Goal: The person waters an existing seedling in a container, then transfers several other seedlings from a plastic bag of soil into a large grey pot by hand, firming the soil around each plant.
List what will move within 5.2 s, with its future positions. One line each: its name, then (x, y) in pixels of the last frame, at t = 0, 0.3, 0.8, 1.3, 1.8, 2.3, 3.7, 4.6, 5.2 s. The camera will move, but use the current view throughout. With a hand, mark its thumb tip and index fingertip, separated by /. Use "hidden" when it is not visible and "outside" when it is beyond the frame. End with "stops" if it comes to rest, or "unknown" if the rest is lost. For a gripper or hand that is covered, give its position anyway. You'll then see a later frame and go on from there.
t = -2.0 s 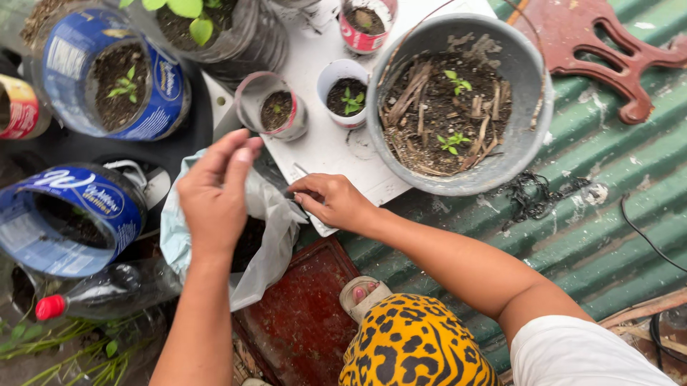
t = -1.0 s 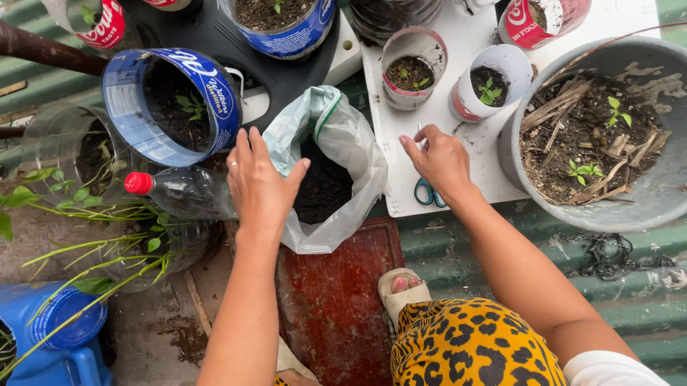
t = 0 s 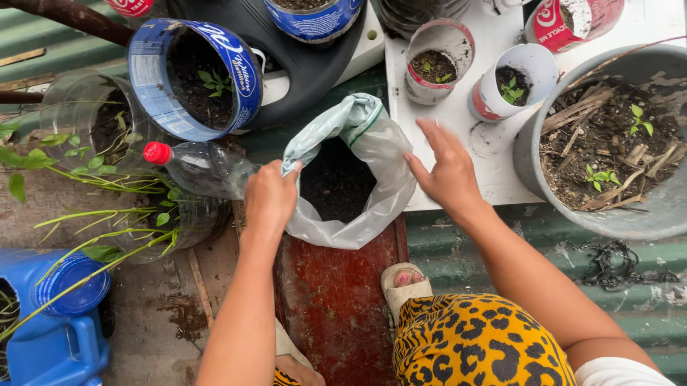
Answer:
plastic bag of soil: (343, 175) (357, 177) (386, 172) (393, 168) (385, 166) (377, 167) (339, 158) stops
clump of dark soil: hidden hidden hidden hidden hidden hidden (339, 192) (337, 182) (510, 103)
left hand: (299, 163)/(290, 176) (312, 170)/(307, 181) (391, 157)/(377, 165) (399, 128)/(383, 137) (374, 108)/(360, 123) (373, 106)/(354, 123) (302, 128)/(319, 132) (315, 185)/(327, 165) (474, 88)/(499, 75)
right hand: (411, 158)/(415, 138) (362, 209)/(350, 205) (336, 175)/(337, 175) (346, 192)/(341, 192) (346, 187)/(337, 186) (345, 173)/(334, 173) (341, 164)/(331, 171) (339, 150)/(330, 156) (554, 64)/(540, 65)

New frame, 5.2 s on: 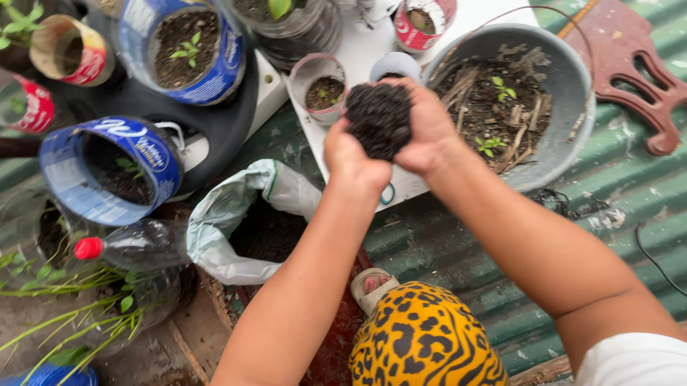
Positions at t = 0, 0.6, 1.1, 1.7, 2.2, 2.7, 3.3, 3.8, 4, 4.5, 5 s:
clump of dark soil: (378, 119) (482, 98) (496, 78) (490, 88) (499, 95) (504, 109) (485, 117) hidden hidden hidden hidden
left hand: (348, 114)/(363, 97) (443, 65)/(459, 74) (490, 32)/(495, 45) (487, 90)/(483, 78) (498, 103)/(487, 95) (501, 111)/(476, 94) (468, 94)/(481, 71) (478, 108)/(478, 80) (468, 109)/(473, 93) (458, 113)/(465, 94) (318, 142)/(310, 111)
right hand: (390, 81)/(377, 86) (511, 70)/(501, 68) (517, 49)/(509, 43) (498, 88)/(486, 70) (512, 99)/(504, 82) (522, 113)/(515, 98) (508, 120)/(506, 104) (485, 127)/(498, 115) (480, 141)/(487, 123) (487, 96)/(474, 80) (366, 131)/(350, 124)

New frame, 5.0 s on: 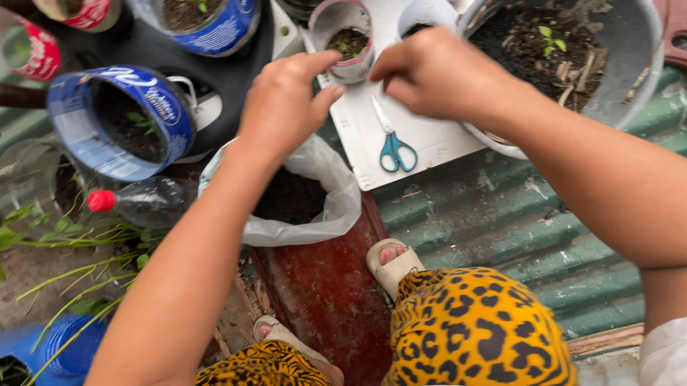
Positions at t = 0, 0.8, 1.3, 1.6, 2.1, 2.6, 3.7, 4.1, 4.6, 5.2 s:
plastic bag of soil: (286, 193) (293, 180) (290, 186) (290, 184) (294, 177) (288, 178) (284, 182) (259, 182) stops
clump of dark soil: hidden hidden hidden hidden hidden hidden hidden (306, 196) (283, 207) (272, 196)
left hand: (339, 95)/(332, 60) (250, 183)/(228, 163) (258, 166)/(257, 171) (250, 164)/(248, 160) (263, 232)/(252, 205) (269, 221)/(267, 215) (264, 198)/(269, 193) (281, 224)/(272, 197) (235, 157)/(264, 164) (258, 196)/(283, 185)
right hand: (393, 85)/(375, 77) (299, 141)/(304, 139) (299, 148)/(302, 143) (290, 159)/(296, 139) (282, 164)/(284, 156) (273, 191)/(272, 183) (295, 165)/(285, 171) (295, 170)/(284, 178) (276, 182)/(262, 193) (251, 173)/(233, 187)

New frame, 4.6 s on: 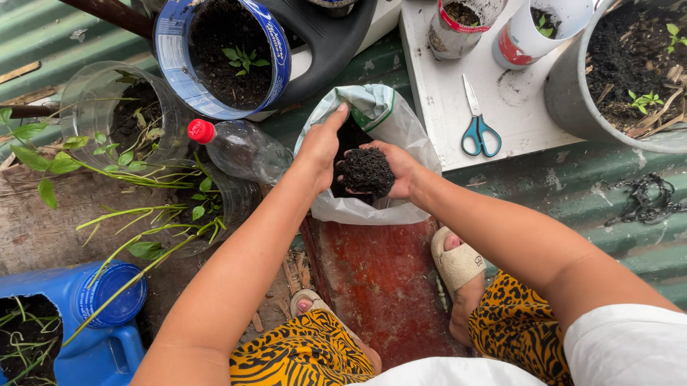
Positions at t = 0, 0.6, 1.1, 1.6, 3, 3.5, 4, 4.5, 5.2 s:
clump of dark soil: (366, 172) (368, 155) (397, 139) outside outside outside outside outside outside
left hand: (342, 108)/(356, 124) (347, 155)/(373, 149) (377, 133)/(405, 127) (572, 30)/(614, 17) outside/(611, 43) (653, 17)/(585, 74) (658, 18)/(594, 85) (651, 18)/(593, 80) (640, 15)/(582, 77)
right hand: (364, 144)/(348, 154) (364, 125)/(341, 136) (387, 102)/(364, 117) outside (611, 63)/(599, 72) (626, 107)/(606, 109) (672, 135)/(636, 126) (673, 139)/(642, 129) (633, 83)/(616, 79)

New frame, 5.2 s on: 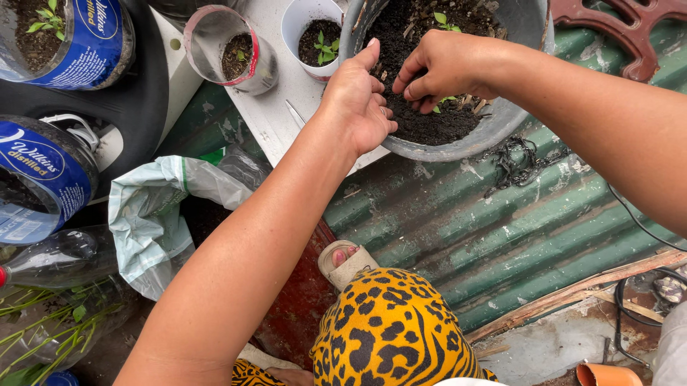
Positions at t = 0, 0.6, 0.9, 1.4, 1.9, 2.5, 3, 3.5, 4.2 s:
plastic bag of soil: (176, 220) (176, 220) (176, 220) (176, 220) (176, 220) (176, 220) (176, 220) (205, 253) (205, 244)
left hand: (377, 39)/(381, 90) (351, 26)/(374, 73) (364, 43)/(382, 90) (403, 69)/(393, 95) (389, 69)/(393, 70) (207, 118)/(197, 87) (167, 231)/(120, 222) (172, 240)/(157, 227) (167, 215)/(160, 210)
right hand: (411, 96)/(401, 91) (416, 78)/(382, 61) (456, 106)/(435, 111) (464, 139)/(438, 144) (421, 107)/(410, 96) (290, 116)/(269, 95) (215, 229)/(216, 226) (213, 210)/(213, 189) (227, 253)/(231, 247)

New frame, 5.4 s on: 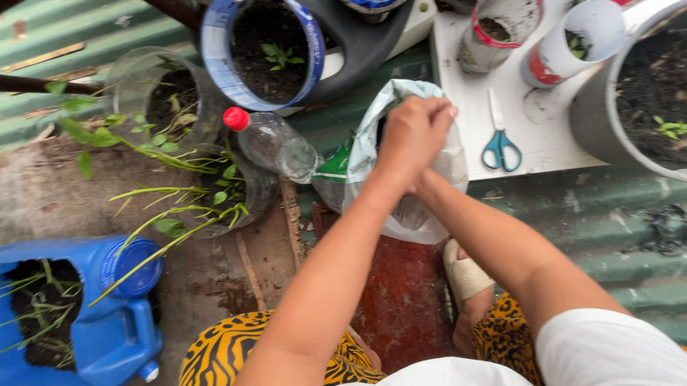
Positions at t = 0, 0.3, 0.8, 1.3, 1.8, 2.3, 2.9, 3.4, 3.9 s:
plastic bag of soil: (397, 163) (402, 161) (399, 140) stops
clump of dark soil: hidden hidden (402, 157) (401, 149) (453, 128) outside (665, 86) (660, 85) (665, 96)
left hand: (452, 113)/(443, 105) (414, 117)/(399, 112) (370, 140)/(390, 137) (380, 153)/(389, 140) (424, 131)/(439, 111) (629, 60)/(656, 48) (664, 48)/(666, 57) outside/(676, 61) outside
right hand: (395, 139)/(384, 143) (401, 134)/(389, 139) (402, 133)/(394, 138) (403, 120)/(395, 127) (463, 92)/(450, 101) outside outside (686, 84)/(683, 75) outside

